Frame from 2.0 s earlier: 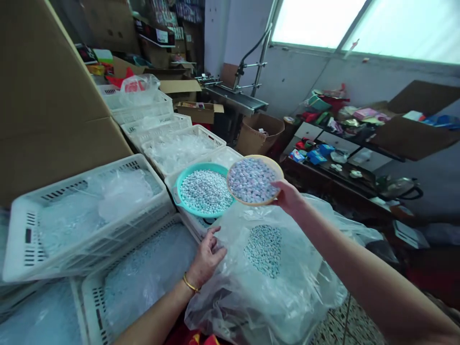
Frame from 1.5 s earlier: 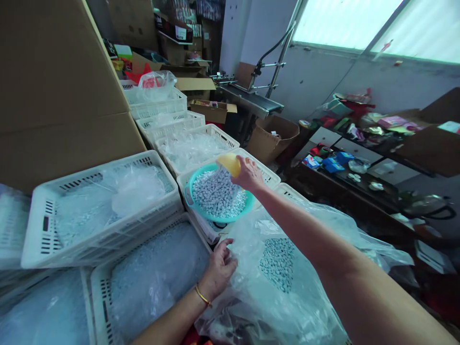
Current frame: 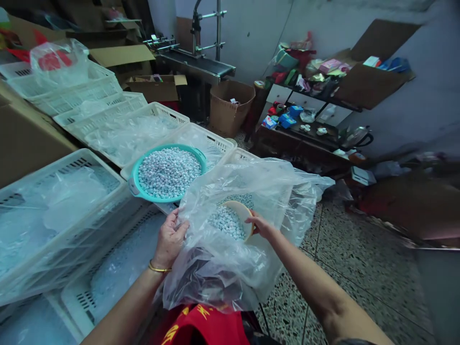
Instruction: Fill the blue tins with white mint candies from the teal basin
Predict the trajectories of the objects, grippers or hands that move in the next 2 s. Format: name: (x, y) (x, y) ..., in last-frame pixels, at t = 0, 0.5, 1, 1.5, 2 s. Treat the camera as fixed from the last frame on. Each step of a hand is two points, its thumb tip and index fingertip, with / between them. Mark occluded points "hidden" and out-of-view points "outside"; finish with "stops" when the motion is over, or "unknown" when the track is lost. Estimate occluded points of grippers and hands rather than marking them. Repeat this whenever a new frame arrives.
small yellow bowl: (234, 221) (249, 171) (171, 150) (154, 138) (229, 195)
clear plastic bag of mints: (237, 235) (233, 238) (216, 233) (216, 233) (225, 238)
left hand: (190, 220)/(185, 207) (188, 219)/(185, 206) (179, 228)/(178, 213) (179, 228)/(178, 213) (186, 228)/(188, 212)
right hand: (249, 222)/(244, 214) (267, 173)/(260, 169) (174, 156)/(180, 133) (168, 153)/(155, 126) (239, 213)/(237, 187)

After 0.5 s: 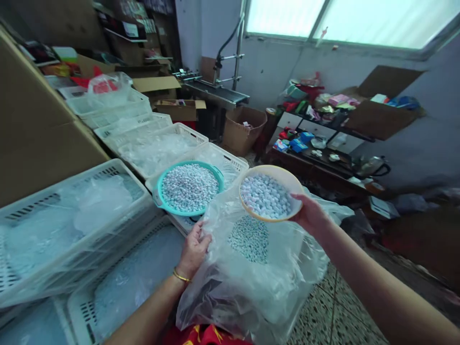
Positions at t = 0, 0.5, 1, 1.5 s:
small yellow bowl: (270, 193) (199, 167) (187, 157) (249, 214)
clear plastic bag of mints: (255, 259) (239, 251) (239, 252) (247, 258)
left hand: (212, 234)/(208, 221) (203, 243)/(200, 227) (203, 243)/(201, 227) (208, 243)/(210, 227)
right hand: (289, 196)/(280, 192) (201, 173)/(207, 154) (196, 170)/(190, 148) (259, 233)/(258, 207)

